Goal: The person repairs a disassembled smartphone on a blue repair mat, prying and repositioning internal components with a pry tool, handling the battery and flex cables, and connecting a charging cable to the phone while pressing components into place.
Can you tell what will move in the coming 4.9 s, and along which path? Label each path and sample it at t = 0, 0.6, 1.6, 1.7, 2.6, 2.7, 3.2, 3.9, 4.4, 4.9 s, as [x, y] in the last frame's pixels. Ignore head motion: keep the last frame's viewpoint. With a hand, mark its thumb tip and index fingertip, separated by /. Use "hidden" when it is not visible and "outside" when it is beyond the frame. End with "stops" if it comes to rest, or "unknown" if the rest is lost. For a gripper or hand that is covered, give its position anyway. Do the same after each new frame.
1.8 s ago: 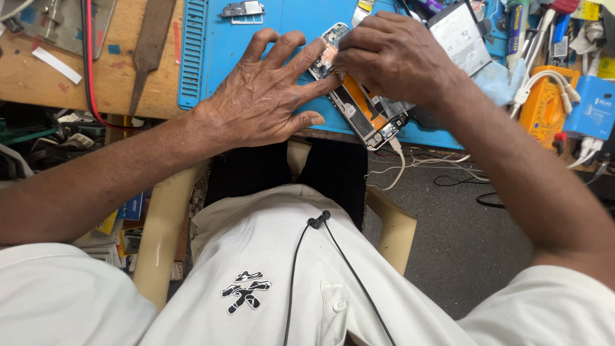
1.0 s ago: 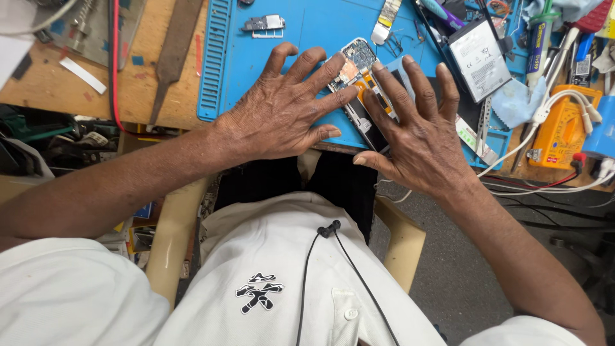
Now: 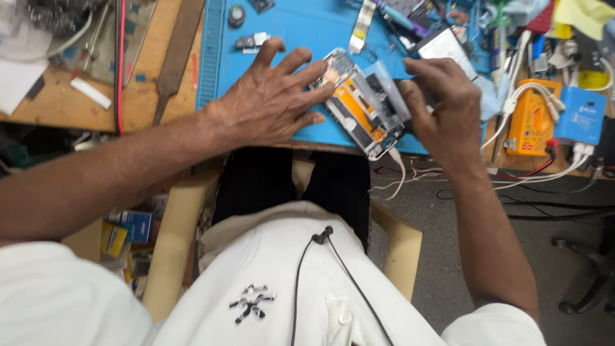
opened smartphone: [357, 104] [354, 104] [352, 102] [352, 106] [352, 103] [351, 104] [350, 106] [352, 113] [351, 115] [354, 109]
phone battery with white label: [446, 52] [446, 52] [446, 52] [446, 52] [446, 52] [446, 52] [446, 52] [446, 52] [446, 65] [382, 104]
translucent plastic film: [386, 90] [370, 91] [350, 100] [356, 114] [349, 102] [348, 99] [348, 103] [350, 120] stops
left hand: [323, 120]/[330, 80] [317, 119]/[328, 83] [313, 119]/[327, 85] [314, 118]/[328, 84] [323, 113]/[326, 86] [322, 114]/[327, 86] [311, 107]/[326, 84] [328, 113]/[331, 82] [325, 120]/[328, 91] [330, 120]/[331, 85]
right hand: [397, 88]/[400, 66] [376, 105]/[377, 99] [324, 140]/[328, 124] [348, 118]/[349, 108] [331, 135]/[334, 114] [324, 131]/[329, 110] [333, 150]/[338, 123] [395, 157]/[390, 132] [437, 90]/[472, 45] [406, 113]/[415, 75]

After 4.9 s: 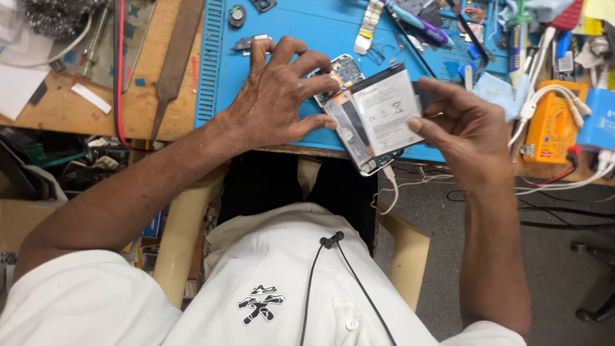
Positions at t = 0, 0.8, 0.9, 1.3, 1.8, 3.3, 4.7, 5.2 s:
opened smartphone: [357, 115] [356, 116] [353, 116] [351, 118] [354, 115] [352, 114] [353, 132] [357, 140]
phone battery with white label: [387, 111] [360, 123] [357, 124] [353, 125] [359, 123] [357, 123] [353, 146] [356, 154]
left hand: [331, 127]/[333, 90] [329, 137]/[325, 83] [325, 136]/[322, 89] [325, 139]/[320, 92] [328, 150]/[342, 96] [308, 125]/[298, 65] [340, 99]/[342, 87] [350, 91]/[354, 93]
right hand: [413, 121]/[425, 79] [383, 129]/[381, 107] [382, 131]/[382, 108] [379, 134]/[381, 117] [381, 106]/[370, 83] [350, 163]/[384, 89] [388, 93]/[379, 83] [368, 108]/[371, 107]

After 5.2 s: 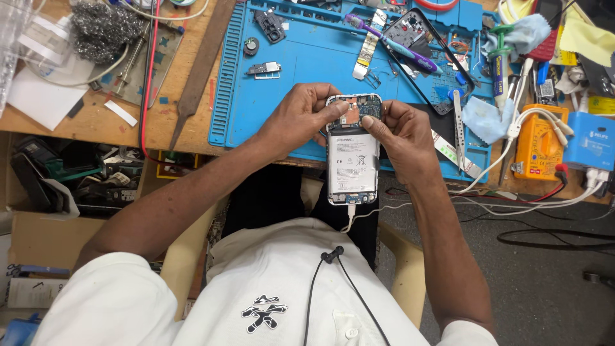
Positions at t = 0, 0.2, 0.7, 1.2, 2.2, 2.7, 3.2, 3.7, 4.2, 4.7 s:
opened smartphone: [354, 150] [353, 151] [346, 164] [372, 189] [404, 240] [391, 234] [391, 231] [396, 236] [399, 239] [390, 248]
phone battery with white label: [353, 162] [353, 164] [346, 176] [369, 200] [400, 249] [389, 242] [389, 239] [394, 243] [396, 248] [389, 257]
left hand: [346, 105]/[351, 107] [349, 105]/[351, 110] [347, 119]/[337, 130] [376, 147]/[378, 146] [395, 234]/[396, 228] [380, 232]/[384, 223] [381, 231]/[385, 220] [390, 230]/[397, 217] [412, 221]/[409, 211] [409, 230]/[406, 220]
right hand: [363, 121]/[367, 120] [365, 125]/[365, 120] [357, 122]/[358, 120] [384, 172]/[386, 176] [426, 235]/[419, 223] [407, 241]/[398, 231] [409, 237]/[399, 227] [408, 244]/[398, 232] [408, 244]/[401, 233] [406, 226]/[407, 219]

